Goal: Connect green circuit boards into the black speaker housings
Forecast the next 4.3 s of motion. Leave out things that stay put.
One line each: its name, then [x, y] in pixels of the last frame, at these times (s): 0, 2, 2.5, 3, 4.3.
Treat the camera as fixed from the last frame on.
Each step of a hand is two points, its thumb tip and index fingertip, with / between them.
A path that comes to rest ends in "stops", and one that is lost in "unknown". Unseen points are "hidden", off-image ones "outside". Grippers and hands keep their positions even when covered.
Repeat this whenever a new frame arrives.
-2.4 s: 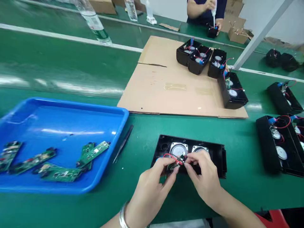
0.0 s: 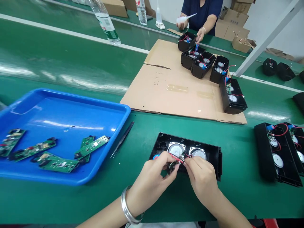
black speaker housing: [186, 157] [253, 101] [273, 101] stops
green circuit board: [173, 165] [254, 93] [270, 90] stops
black speaker housing: [187, 42] hidden [169, 58] [184, 148] [183, 159]
green circuit board: [92, 147] hidden hidden hidden [95, 167]
right hand: [187, 162]/[183, 169] [247, 103]/[260, 102] [265, 126]/[263, 113] [216, 191]/[207, 177] [144, 160]/[137, 163]

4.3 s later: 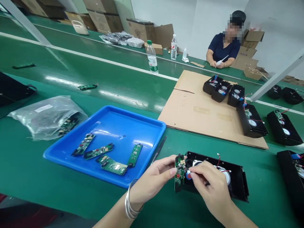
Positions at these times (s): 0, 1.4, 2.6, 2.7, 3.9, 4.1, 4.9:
green circuit board: [180, 171] [183, 168] [175, 177] [183, 191] [201, 171] [201, 171] [203, 176]
left hand: [180, 169]/[187, 160] [186, 174]/[174, 174] [180, 182]/[178, 167] [190, 197]/[185, 183] [208, 176]/[202, 162] [206, 176]/[203, 164] [209, 180]/[215, 169]
right hand: [194, 172]/[187, 174] [192, 172]/[188, 174] [214, 163]/[210, 169] [221, 166]/[220, 172] [214, 171]/[213, 170] [213, 172]/[206, 174] [209, 173]/[206, 177]

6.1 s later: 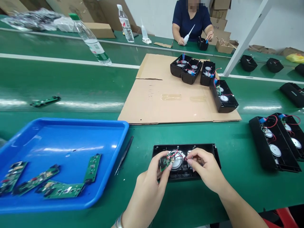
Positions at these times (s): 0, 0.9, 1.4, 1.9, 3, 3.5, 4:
black speaker housing: [186, 162] [186, 162] [186, 162] [186, 162] [231, 125] [248, 99] [266, 97]
green circuit board: [167, 162] [171, 163] [173, 166] [171, 165] [224, 148] [245, 93] [249, 88]
black speaker housing: [180, 65] [180, 65] [180, 65] [180, 65] [180, 65] [182, 64] [176, 76]
black speaker housing: [191, 71] [191, 71] [191, 71] [191, 71] [191, 71] [191, 71] [192, 82]
left hand: [170, 165]/[169, 154] [175, 167]/[177, 158] [175, 171]/[178, 159] [176, 168]/[179, 158] [170, 119]/[169, 117] [183, 83]/[184, 71] [184, 97]/[183, 89]
right hand: [187, 160]/[185, 162] [184, 167]/[180, 173] [184, 169]/[181, 175] [183, 167]/[181, 173] [243, 140]/[253, 120] [246, 100]/[260, 98] [266, 99]/[268, 95]

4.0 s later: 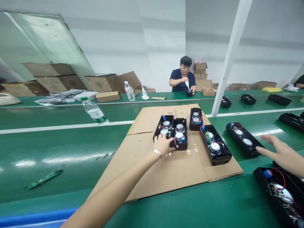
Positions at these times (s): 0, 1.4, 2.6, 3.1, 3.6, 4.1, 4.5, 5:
black speaker housing: [163, 130] [136, 181] outside outside outside [141, 223] [141, 226] [140, 227]
black speaker housing: [180, 134] [175, 156] stops
left hand: [174, 149]/[172, 140] [139, 208]/[108, 195] outside outside outside/[159, 220] [136, 227]/[129, 201] outside/[126, 206] outside/[127, 204]
right hand: [259, 143]/[259, 136] [140, 185]/[149, 167] outside/[188, 206] outside/[214, 218] outside/[198, 213] [159, 214]/[159, 194] [164, 221]/[163, 197] outside/[163, 197]

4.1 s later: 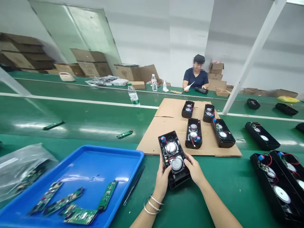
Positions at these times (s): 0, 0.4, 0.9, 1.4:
right hand: [183, 158]/[181, 152] [186, 162]/[184, 153] [186, 168]/[184, 153] [186, 165]/[184, 153]

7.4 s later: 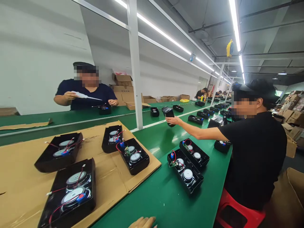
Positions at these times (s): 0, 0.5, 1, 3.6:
black speaker housing: [70, 195] [76, 190] hidden outside

